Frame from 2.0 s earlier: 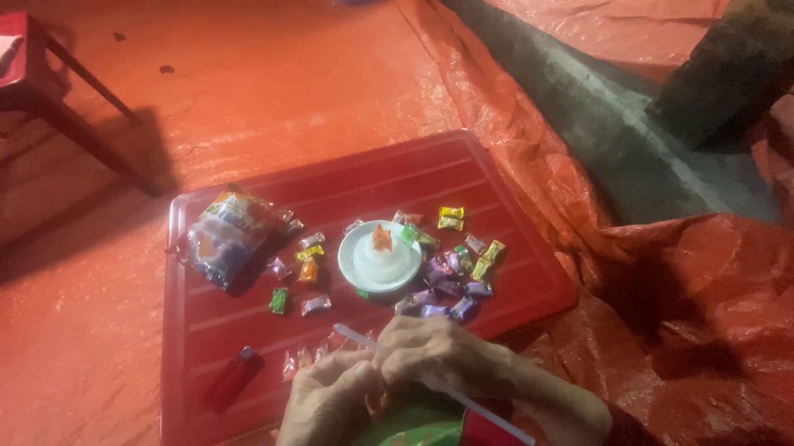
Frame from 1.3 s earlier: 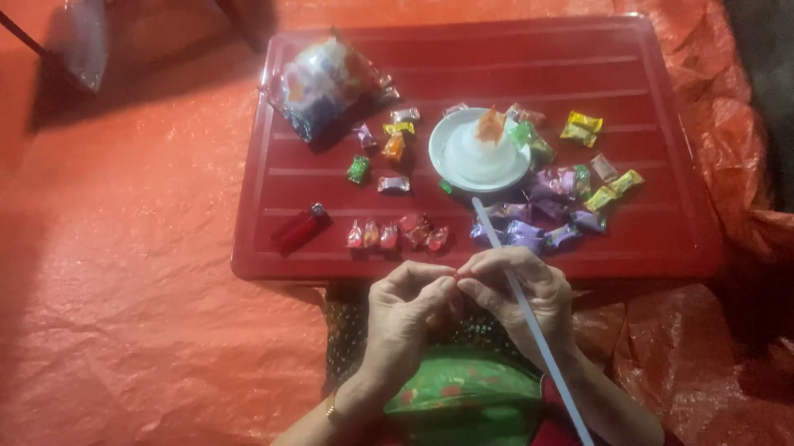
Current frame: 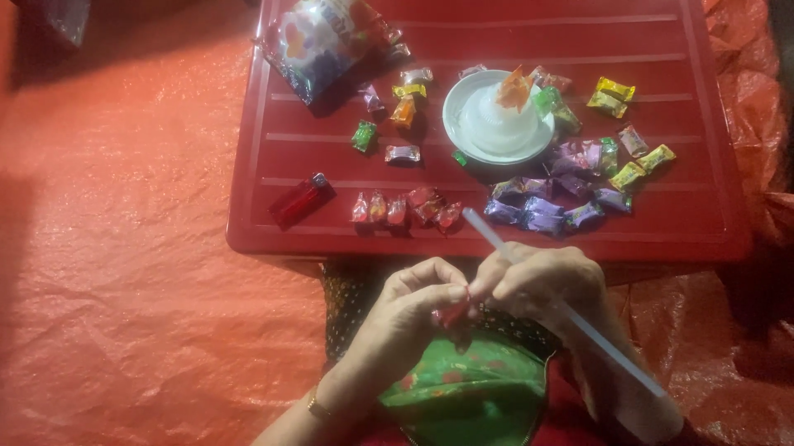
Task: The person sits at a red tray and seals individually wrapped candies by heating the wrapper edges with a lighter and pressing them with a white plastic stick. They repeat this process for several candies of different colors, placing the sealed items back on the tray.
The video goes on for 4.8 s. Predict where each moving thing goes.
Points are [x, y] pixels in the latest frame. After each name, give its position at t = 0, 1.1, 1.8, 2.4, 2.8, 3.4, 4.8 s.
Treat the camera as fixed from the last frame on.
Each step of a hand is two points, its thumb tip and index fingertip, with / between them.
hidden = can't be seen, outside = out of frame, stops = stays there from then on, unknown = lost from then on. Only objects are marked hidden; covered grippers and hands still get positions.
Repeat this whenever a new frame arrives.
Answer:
long white plastic stick: [563, 305] [546, 300] [547, 310] [525, 318] [488, 299] [484, 268] [467, 281]
red wrapped candy: [454, 310] [468, 280] [466, 275] hidden hidden [412, 246] hidden
left hand: [467, 292]/[462, 297] [461, 280]/[459, 287] [464, 281]/[463, 281] [450, 302]/[446, 291] [416, 274]/[416, 271] [416, 259]/[411, 247] [405, 259]/[407, 256]
right hand: [512, 305]/[497, 295] [474, 295]/[487, 270] [471, 288]/[489, 277] [453, 302]/[471, 300] [429, 285]/[431, 277] [424, 253]/[428, 240] [412, 262]/[412, 249]

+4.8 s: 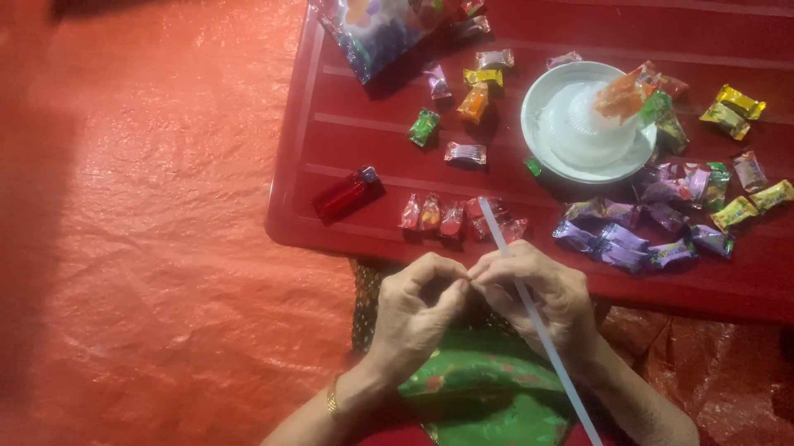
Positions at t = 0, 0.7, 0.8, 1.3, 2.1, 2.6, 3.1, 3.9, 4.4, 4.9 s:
long white plastic stick: [541, 327] [540, 315] [549, 313] [606, 310] [622, 363] [614, 354] [605, 346] [607, 307] [605, 296] [609, 298]
red lighter: [346, 195] [346, 195] [346, 195] [337, 198] [415, 293] [420, 295] [416, 293] [335, 192] [347, 187] [345, 192]
left hand: [465, 283]/[468, 280] [384, 213]/[379, 216] [374, 204]/[371, 210] [355, 201]/[339, 182] [407, 265]/[448, 270] [409, 266]/[418, 309] [407, 261]/[415, 303] [341, 186]/[338, 178] [356, 180]/[346, 170] [390, 228]/[372, 227]
right hand: [475, 290]/[479, 280] [478, 259]/[466, 251] [489, 257]/[470, 236] [518, 274]/[500, 258] [504, 318]/[501, 309] [499, 315]/[495, 301] [494, 308]/[493, 297] [505, 281]/[500, 274] [499, 274]/[497, 267] [504, 275]/[501, 268]

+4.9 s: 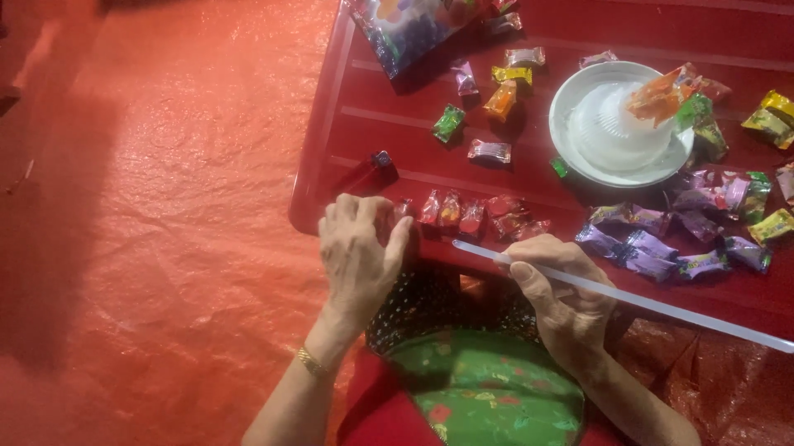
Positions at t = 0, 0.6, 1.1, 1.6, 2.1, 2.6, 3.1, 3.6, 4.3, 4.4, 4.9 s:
long white plastic stick: [625, 296] [640, 334] [645, 356] [649, 367] [655, 378] [591, 348] [597, 351] [591, 359] [586, 352] [594, 350] [592, 338]
red wrapped candy: [401, 216] [450, 263] [452, 262] [464, 274] [468, 274] [480, 289] [491, 301] [495, 297] [499, 287] stops
left hand: [406, 218]/[388, 216] [462, 275]/[459, 250] [435, 250]/[464, 254] [463, 274]/[467, 275] [465, 269]/[464, 273] [482, 279]/[476, 282] [496, 292]/[491, 293] [497, 291]/[484, 292] [502, 299]/[500, 282] [499, 295]/[497, 279] [496, 290]/[494, 277]
right hand: [517, 269]/[515, 261] [506, 286]/[509, 278] [512, 291]/[518, 282] [517, 294]/[521, 286] [523, 303]/[530, 298] [520, 302]/[526, 290] [507, 314]/[521, 290] [508, 305]/[517, 294] [513, 291]/[521, 294] [514, 283]/[516, 281] [531, 278]/[529, 240]

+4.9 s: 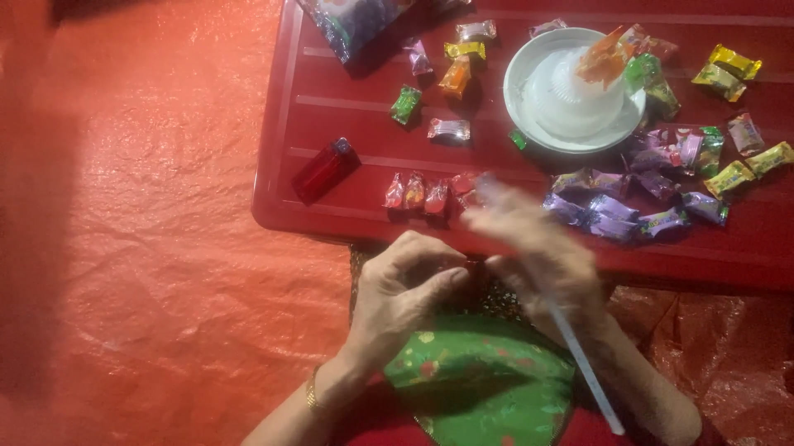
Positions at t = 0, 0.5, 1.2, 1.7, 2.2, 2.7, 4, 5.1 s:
long white plastic stick: [556, 310] outside outside outside outside outside outside [693, 351]
red wrapped candy: [464, 265] [363, 211] hidden hidden [363, 201] stops
red wrapped candy: [661, 50] [661, 50] [661, 50] [661, 50] [661, 50] [661, 50] hidden [588, 275]
left hand: [461, 272]/[459, 259] [376, 196]/[367, 191] [414, 187]/[414, 180] [411, 122]/[408, 131] [385, 28]/[388, 32] [408, 33]/outside outside [558, 308]/[560, 277]
right hand: [494, 256]/[489, 219] outside outside outside outside outside outside [602, 285]/[651, 276]

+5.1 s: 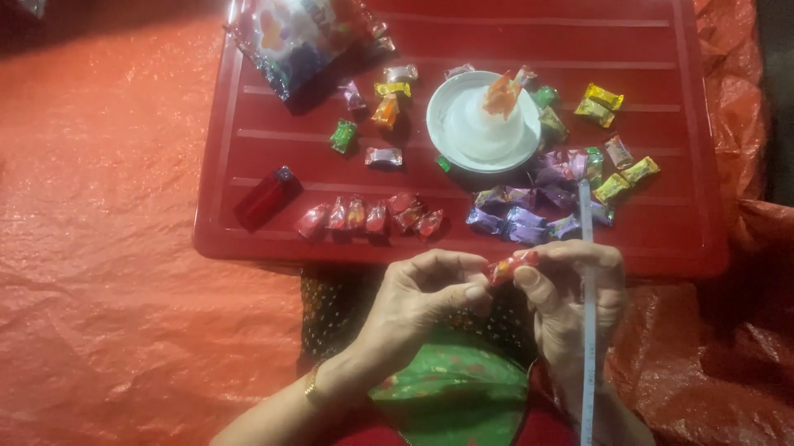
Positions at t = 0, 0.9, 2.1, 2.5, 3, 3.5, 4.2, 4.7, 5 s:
long white plastic stick: [589, 316] [554, 325] [586, 322] [580, 311] [551, 341] [544, 348] [572, 343] [580, 307] [579, 319]
red wrapped candy: [509, 266] [476, 278] [439, 270] [439, 275] [436, 277] [441, 283] [438, 284] [443, 285] [443, 288]
left hand: [484, 295]/[486, 270] [463, 290]/[467, 273] [440, 277]/[442, 267] [436, 281]/[446, 269] [433, 284]/[443, 273] [438, 290]/[447, 280] [435, 288]/[444, 281] [439, 288]/[445, 279] [444, 296]/[449, 286]
right hand: [518, 272]/[553, 259] [494, 291]/[527, 278] [526, 308]/[506, 268] [477, 288]/[484, 278] [468, 288]/[471, 279] [476, 294]/[481, 284] [468, 301]/[475, 298] [492, 292]/[495, 291] [480, 284]/[483, 283]

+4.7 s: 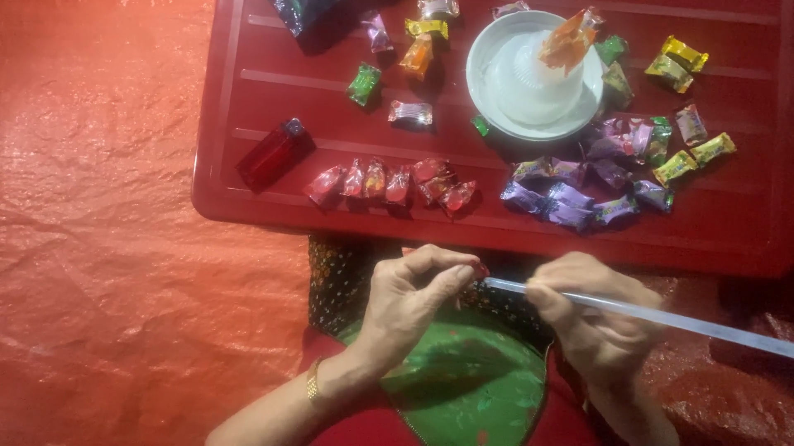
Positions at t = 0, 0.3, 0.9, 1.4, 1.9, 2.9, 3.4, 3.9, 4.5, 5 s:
long white plastic stick: [645, 313] [644, 328] [543, 324] [541, 330] [550, 337] [525, 331] [526, 309] [501, 278] [434, 247] [481, 223]
red wrapped candy: [478, 271] [479, 275] [480, 274] [481, 272] [488, 293] hidden hidden hidden hidden hidden
left hand: [471, 272]/[478, 262] [477, 282]/[484, 271] [469, 276]/[470, 268] [477, 274]/[475, 269] [486, 284]/[482, 289] [477, 298]/[476, 287] [436, 278]/[436, 280] [339, 130]/[340, 153] [366, 146]/[358, 141] [365, 139]/[358, 143]
right hand: [536, 283]/[539, 282] [522, 273]/[525, 272] [490, 285]/[507, 266] [488, 277]/[507, 267] [498, 284]/[524, 291] [490, 303]/[499, 297] [475, 271]/[483, 255] [457, 250]/[457, 193] [390, 221]/[413, 144] [434, 170]/[443, 108]

